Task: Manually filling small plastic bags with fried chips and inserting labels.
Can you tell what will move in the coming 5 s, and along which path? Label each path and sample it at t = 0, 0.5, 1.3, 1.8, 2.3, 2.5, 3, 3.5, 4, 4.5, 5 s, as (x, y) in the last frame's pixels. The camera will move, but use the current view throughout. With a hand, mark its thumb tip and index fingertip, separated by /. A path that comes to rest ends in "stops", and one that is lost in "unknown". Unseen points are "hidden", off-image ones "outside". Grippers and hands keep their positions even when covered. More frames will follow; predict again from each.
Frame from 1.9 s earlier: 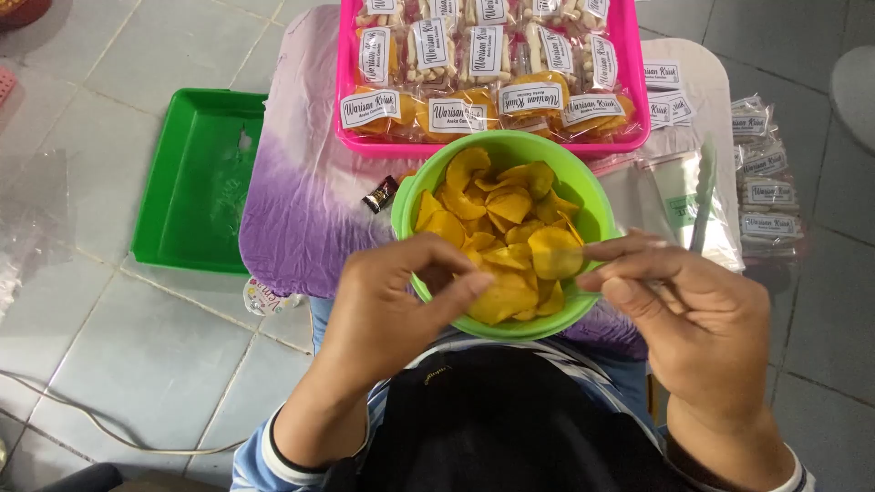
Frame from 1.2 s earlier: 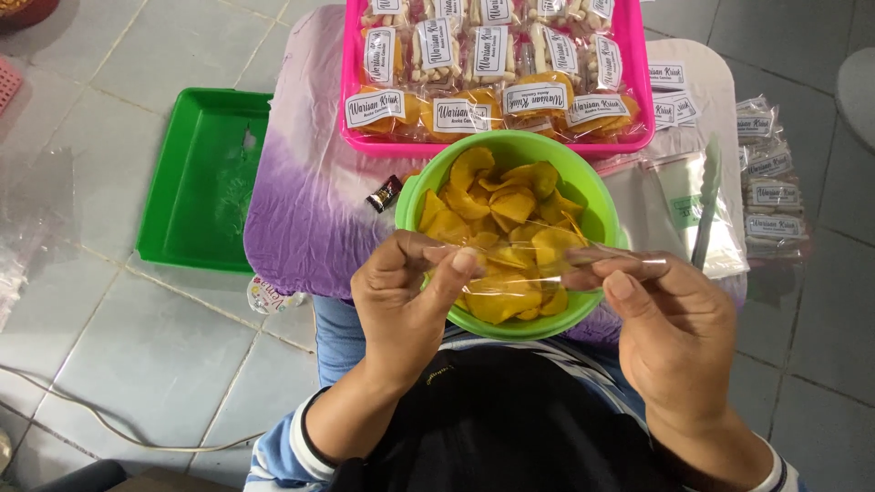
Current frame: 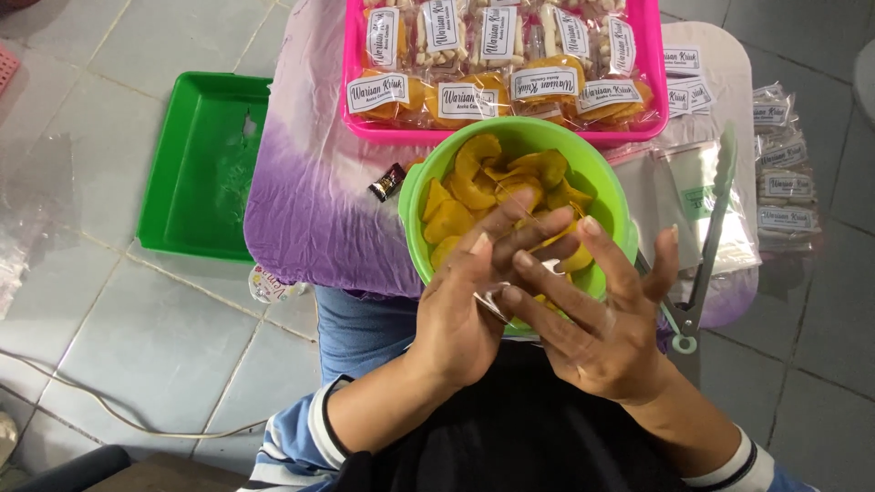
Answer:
small clear plastic bag: (517, 277) (506, 267) (493, 257) (524, 288) (525, 260) (527, 270) (528, 276) (536, 313) (537, 314) (542, 312) (545, 311)
left hand: (481, 245)/(529, 201) (453, 230)/(480, 182) (399, 217)/(433, 166) (447, 278)/(507, 234) (436, 250)/(443, 177) (477, 253)/(478, 242) (464, 258)/(463, 245) (522, 298)/(560, 245) (525, 299)/(554, 241) (524, 292)/(561, 242) (534, 287)/(572, 240)
right hand: (511, 304)/(501, 288) (515, 299)/(502, 277) (528, 335)/(517, 289) (620, 320)/(543, 303) (668, 319)/(590, 277) (662, 317)/(569, 272) (660, 321)/(558, 290) (646, 358)/(528, 306) (655, 360)/(527, 291) (659, 358)/(527, 287) (647, 359)/(512, 305)

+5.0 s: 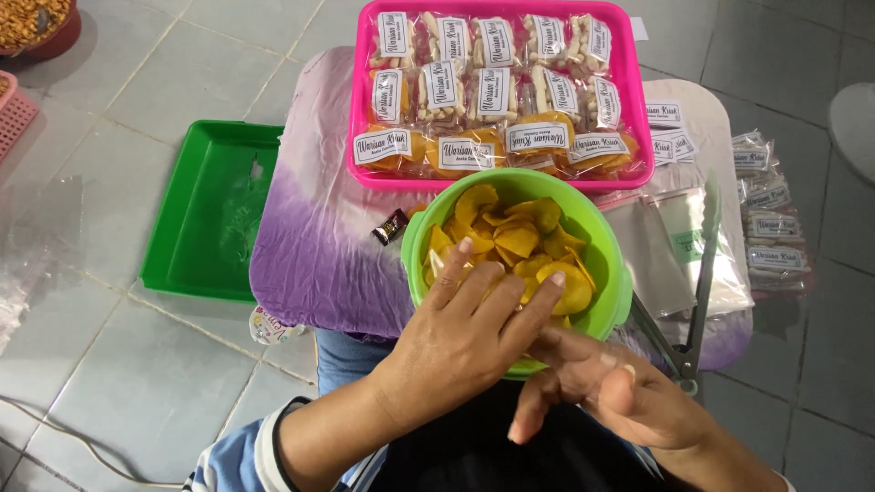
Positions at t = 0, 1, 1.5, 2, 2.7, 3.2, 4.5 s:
small clear plastic bag: (533, 336) (536, 336) (557, 335) (526, 296) (482, 259) (457, 240) (450, 242)
green-tipped metal tongs: (703, 282) (703, 282) (703, 282) (703, 282) (683, 277) (704, 269) (587, 258)
left hand: (523, 315)/(556, 270) (507, 329)/(543, 284) (507, 333)/(540, 279) (491, 298)/(503, 244) (441, 282)/(444, 219) (418, 273)/(418, 203) (412, 275)/(406, 207)
right hand: (624, 379)/(503, 332) (544, 382)/(506, 351) (541, 368)/(512, 333) (623, 329)/(627, 298) (652, 322)/(708, 273) (713, 324)/(764, 271) (610, 262)/(605, 234)

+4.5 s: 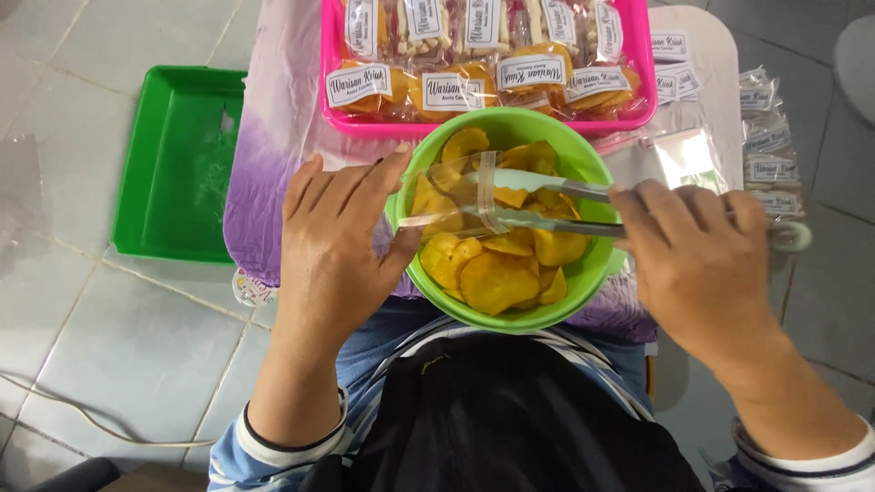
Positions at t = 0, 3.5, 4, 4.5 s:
small clear plastic bag: (451, 195) (473, 241) (432, 233) (427, 237)
green-tipped metal tongs: (602, 212) hidden (732, 212) (629, 179)
left hand: (409, 234)/(402, 155) (461, 227)/(456, 187) (465, 231)/(428, 169) (456, 235)/(420, 177)

